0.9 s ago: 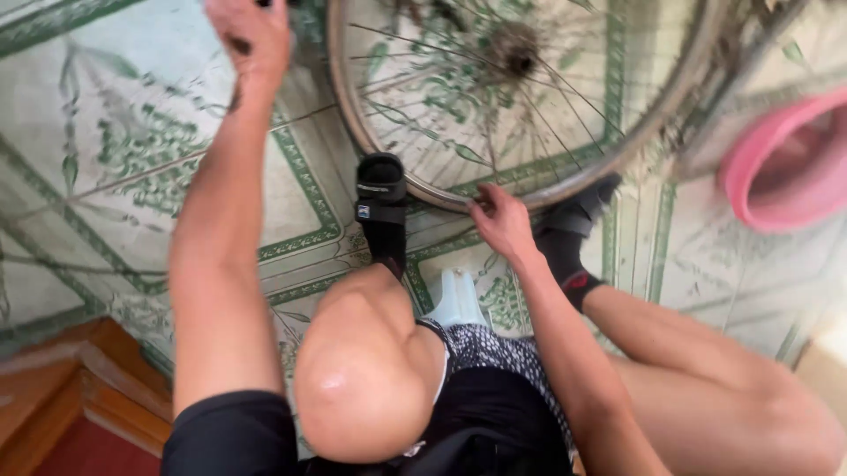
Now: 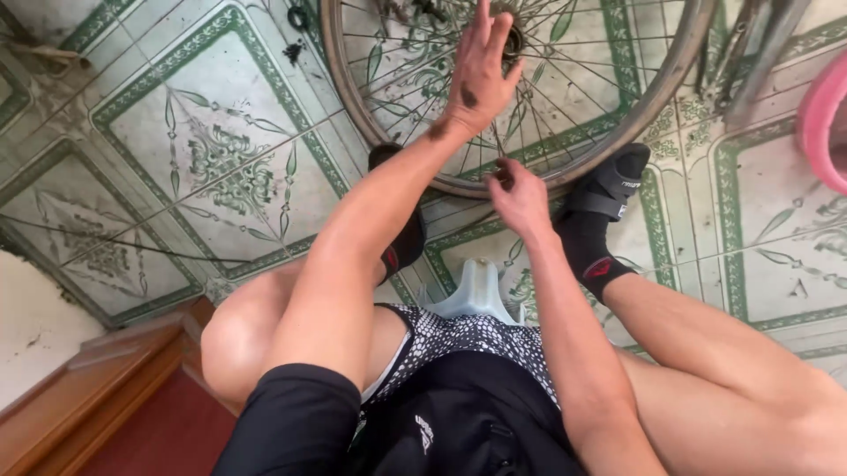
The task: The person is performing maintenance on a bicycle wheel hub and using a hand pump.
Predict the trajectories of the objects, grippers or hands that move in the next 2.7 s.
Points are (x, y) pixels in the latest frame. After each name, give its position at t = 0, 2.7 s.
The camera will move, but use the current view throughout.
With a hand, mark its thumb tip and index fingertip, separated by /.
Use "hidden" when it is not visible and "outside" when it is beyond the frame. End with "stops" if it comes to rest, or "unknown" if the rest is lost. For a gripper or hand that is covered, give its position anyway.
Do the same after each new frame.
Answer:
left hand: (521, 56)/(507, 11) (363, 108)/(330, 83)
right hand: (488, 177)/(498, 160) (484, 67)/(512, 38)

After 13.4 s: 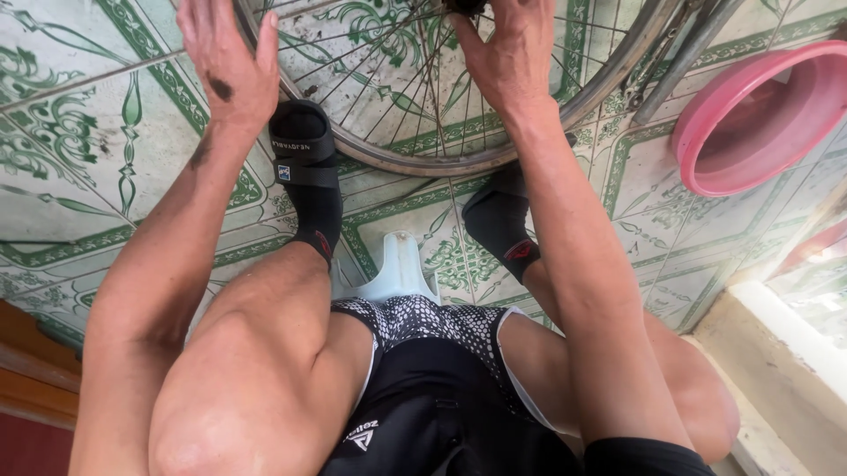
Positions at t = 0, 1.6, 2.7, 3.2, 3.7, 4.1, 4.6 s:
small dark toothed sprocket: (468, 4) outside outside (513, 9) (546, 20) (570, 28) (573, 55)
left hand: (273, 24)/outside (263, 32)/outside (263, 35)/outside (260, 36)/outside (261, 34)/outside (258, 31)/outside (328, 35)/outside

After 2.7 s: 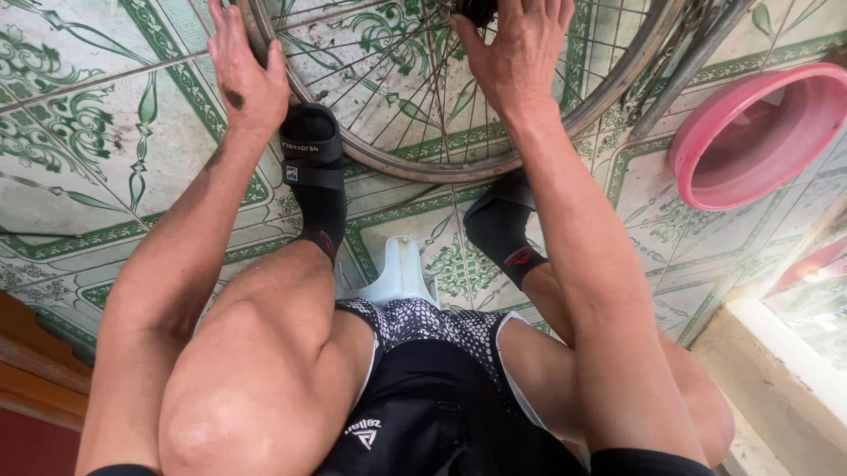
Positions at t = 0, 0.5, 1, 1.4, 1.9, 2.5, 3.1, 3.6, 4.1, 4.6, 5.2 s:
small dark toothed sprocket: (478, 8) (512, 19) (544, 30) (567, 38) (570, 64) (533, 73) (526, 74) (514, 76) (504, 74) (488, 68) (494, 73)
left hand: (274, 46)/(227, 4) (272, 47)/outside (273, 45)/outside (270, 42)/(222, 3) (335, 44)/outside (397, 20)/outside (463, 66)/(493, 20) (449, 95)/(476, 43) (445, 94)/(463, 54) (445, 95)/(459, 59) (455, 93)/(463, 60)

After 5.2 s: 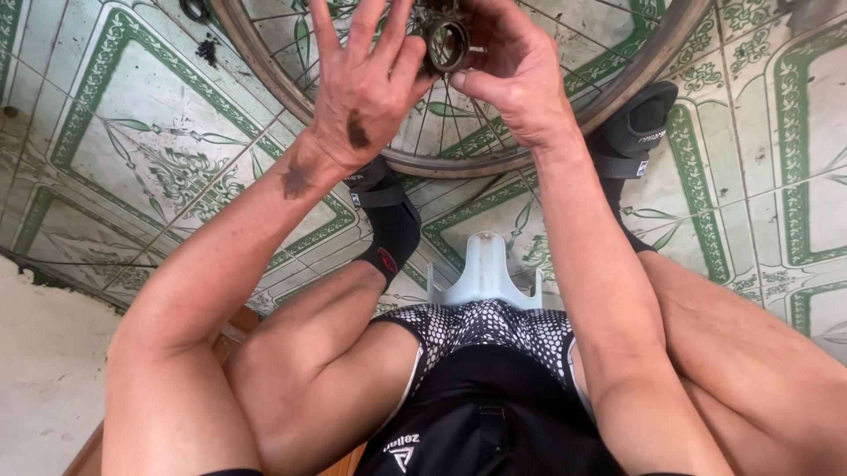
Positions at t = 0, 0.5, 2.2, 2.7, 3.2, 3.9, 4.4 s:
small dark toothed sprocket: (446, 45) (433, 31) hidden hidden hidden outside outside
left hand: (418, 81)/(405, 46) (438, 74)/(412, 30) unknown
right hand: (457, 82)/(460, 9) (439, 81)/(452, 3) unknown

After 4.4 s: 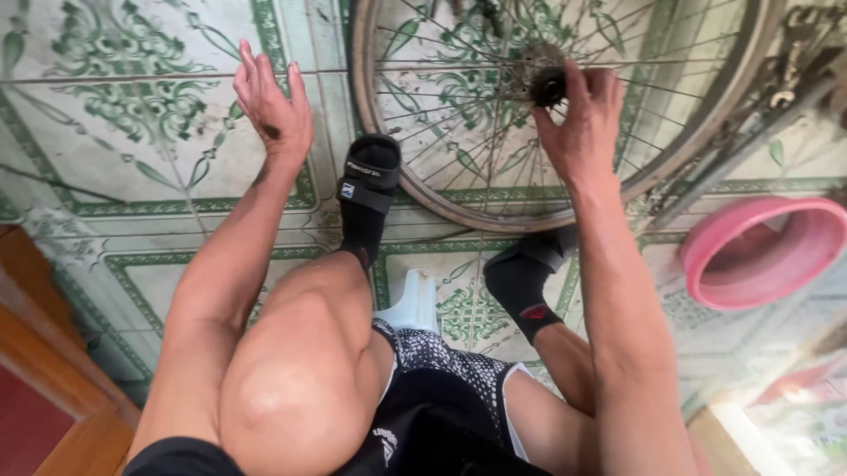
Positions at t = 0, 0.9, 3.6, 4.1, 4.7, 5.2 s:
small dark toothed sprocket: (549, 86) (558, 94) (540, 54) stops
black metal lockring: hidden hidden hidden hidden outside (567, 83)
left hand: (294, 70)/(269, 58) (322, 81)/(298, 66) (418, 138)/(411, 121) stops
right hand: (541, 112)/(570, 65) (538, 112)/(588, 78) unknown

